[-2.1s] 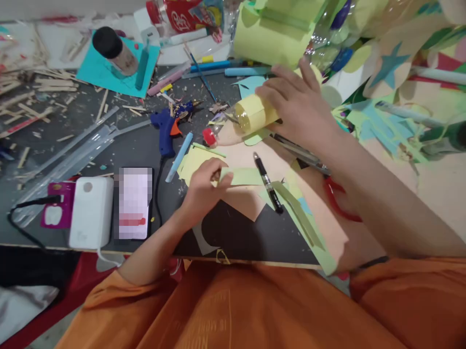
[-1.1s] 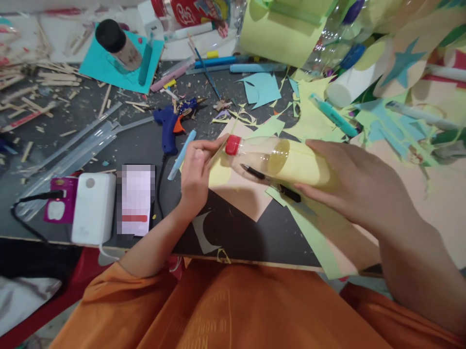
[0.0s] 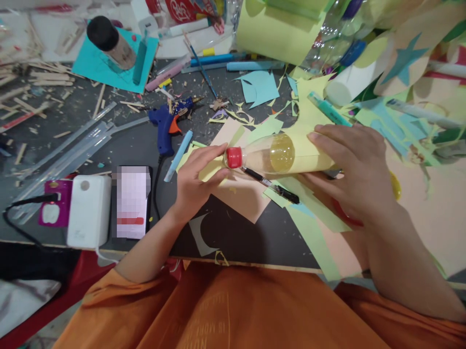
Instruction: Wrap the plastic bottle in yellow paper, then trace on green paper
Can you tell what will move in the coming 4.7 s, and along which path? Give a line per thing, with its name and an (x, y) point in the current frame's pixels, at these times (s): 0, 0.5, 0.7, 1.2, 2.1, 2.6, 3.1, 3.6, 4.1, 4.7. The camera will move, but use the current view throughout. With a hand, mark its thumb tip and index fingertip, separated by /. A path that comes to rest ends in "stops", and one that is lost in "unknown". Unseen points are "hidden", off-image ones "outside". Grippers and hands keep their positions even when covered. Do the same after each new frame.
red-capped bottle wrapped in yellow paper: (306, 153) (304, 154) (303, 156) (303, 156) (302, 156) (315, 149) (318, 149) (318, 148) (324, 150) (326, 150)
light green paper piece: (225, 159) (226, 163) (226, 165) (226, 170) (225, 171) (225, 173) (227, 171) (228, 169) (232, 162) (234, 156)
left hand: (230, 171)/(229, 148) (236, 176)/(233, 152) (238, 178)/(234, 155) (240, 182)/(240, 156) (242, 182)/(237, 160) (242, 180)/(238, 161) (242, 179)/(239, 160) (243, 183)/(233, 154) (238, 164)/(228, 161) (238, 154)/(236, 146)
right hand: (298, 166)/(305, 139) (299, 167)/(302, 139) (300, 167)/(301, 140) (301, 167)/(301, 142) (298, 169)/(297, 139) (246, 180)/(238, 150) (246, 176)/(249, 160) (248, 174)/(247, 159) (256, 167)/(250, 152) (257, 158)/(252, 146)

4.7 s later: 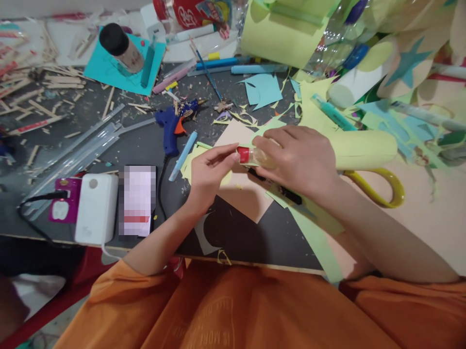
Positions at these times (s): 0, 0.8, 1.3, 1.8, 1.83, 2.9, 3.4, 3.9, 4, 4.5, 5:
red-capped bottle wrapped in yellow paper: (329, 150) (330, 146) (329, 145) (338, 145) (337, 146) (337, 152) (332, 152) stops
light green paper piece: (237, 156) (243, 169) (241, 168) (249, 152) (248, 152) (239, 159) stops
left hand: (242, 154)/(240, 146) (243, 162)/(241, 162) (242, 161)/(238, 161) (241, 172)/(256, 148) (241, 173)/(256, 148) (241, 160)/(237, 153) (246, 163)/(242, 145) (244, 161)/(245, 146) (242, 161)/(246, 146) (242, 158)/(242, 147) (241, 160)/(239, 151)
right hand: (260, 159)/(256, 147) (254, 174)/(252, 160) (253, 178)/(256, 163) (263, 161)/(263, 143) (262, 162)/(262, 144) (262, 160)/(256, 150) stops

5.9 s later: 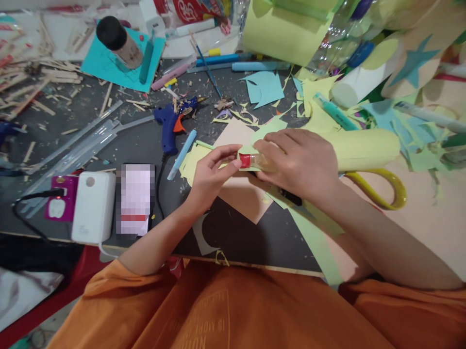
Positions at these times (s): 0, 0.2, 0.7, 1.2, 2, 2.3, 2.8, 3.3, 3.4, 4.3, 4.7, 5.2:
left hand: (244, 162)/(240, 149) (238, 156)/(238, 147) (242, 157)/(238, 154) (244, 160)/(235, 149) (246, 162)/(235, 155) (246, 161)/(234, 156) (247, 163)/(234, 155) (245, 165)/(240, 159) (246, 166)/(240, 162) (240, 169)/(238, 173) (242, 167)/(239, 173) (245, 159)/(239, 155)

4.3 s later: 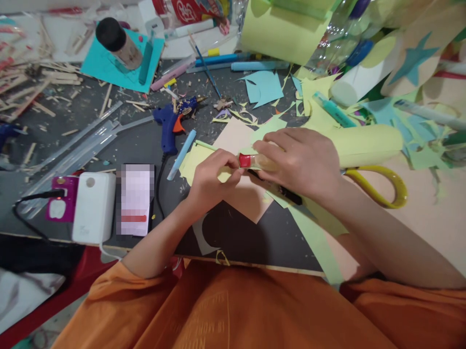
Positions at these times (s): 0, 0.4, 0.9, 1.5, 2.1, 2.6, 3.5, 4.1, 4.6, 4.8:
red-capped bottle wrapped in yellow paper: (333, 148) (334, 149) (332, 149) (330, 149) (331, 148) (332, 149) (333, 149) (331, 149) (357, 88) (352, 88)
light green paper piece: (239, 161) (239, 161) (239, 160) (239, 160) (239, 159) (240, 158) (239, 155) (240, 156) (225, 160) (223, 158)
left hand: (240, 169)/(237, 173) (242, 167)/(238, 172) (244, 159)/(238, 154) (242, 162)/(237, 158) (244, 164)/(238, 153) (245, 165)/(234, 153) (246, 165)/(236, 155) (244, 164)/(239, 153) (225, 150)/(229, 156) (220, 150)/(217, 160)
right hand: (262, 161)/(256, 152) (262, 161)/(256, 151) (261, 160)/(253, 152) (259, 162)/(252, 155) (261, 160)/(252, 151) (260, 161)/(255, 149) (262, 158)/(255, 148) (258, 162)/(249, 145) (266, 123)/(267, 100) (258, 105)/(259, 99)

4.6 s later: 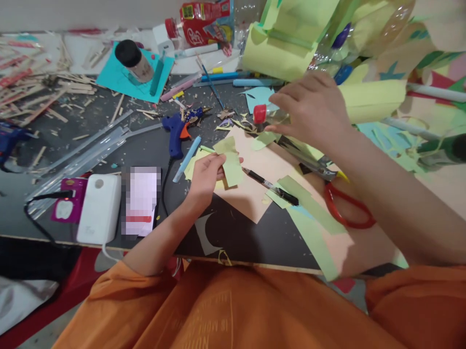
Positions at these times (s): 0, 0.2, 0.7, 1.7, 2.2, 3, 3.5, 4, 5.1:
red-capped bottle wrapped in yellow paper: (341, 103) (336, 103) (322, 135) stops
light green paper piece: (229, 162) (227, 161) (242, 177) (256, 178) (258, 176) (254, 177) stops
black pen: (271, 186) (271, 186) (291, 181) (279, 188) (313, 182) (295, 177) (291, 177) (293, 178) (291, 175)
left hand: (228, 154)/(232, 160) (223, 155)/(221, 163) (242, 173)/(237, 172) (257, 186)/(256, 169) (244, 191)/(252, 160) (247, 192)/(251, 165) stops
right hand: (265, 131)/(265, 111) (258, 115)/(259, 110) (292, 159)/(275, 158) (259, 183)/(255, 177) (275, 163)/(269, 163) (259, 175)/(262, 182) (258, 176)/(260, 182) (260, 174)/(263, 182) (256, 173)/(260, 183)

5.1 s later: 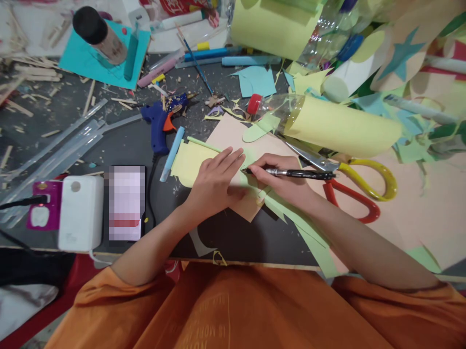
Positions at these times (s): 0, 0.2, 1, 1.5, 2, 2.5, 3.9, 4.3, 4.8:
black pen: (289, 173) (289, 173) (302, 163) (299, 165) (297, 165) (298, 167) (305, 160) (306, 158) (299, 167)
left hand: (238, 188)/(246, 158) (238, 188)/(246, 158) (240, 187)/(245, 158) (240, 187)/(246, 158) (242, 187)/(246, 158) (241, 187)/(245, 158) (242, 189)/(250, 177) (241, 188)/(249, 178) (241, 188)/(248, 171)
right hand: (249, 169)/(255, 179) (249, 171)/(255, 181) (259, 168)/(265, 179) (258, 169)/(265, 182) (258, 160)/(261, 173) (261, 161)/(265, 175) (266, 159)/(273, 171) (268, 159)/(275, 171) (260, 170)/(268, 183)

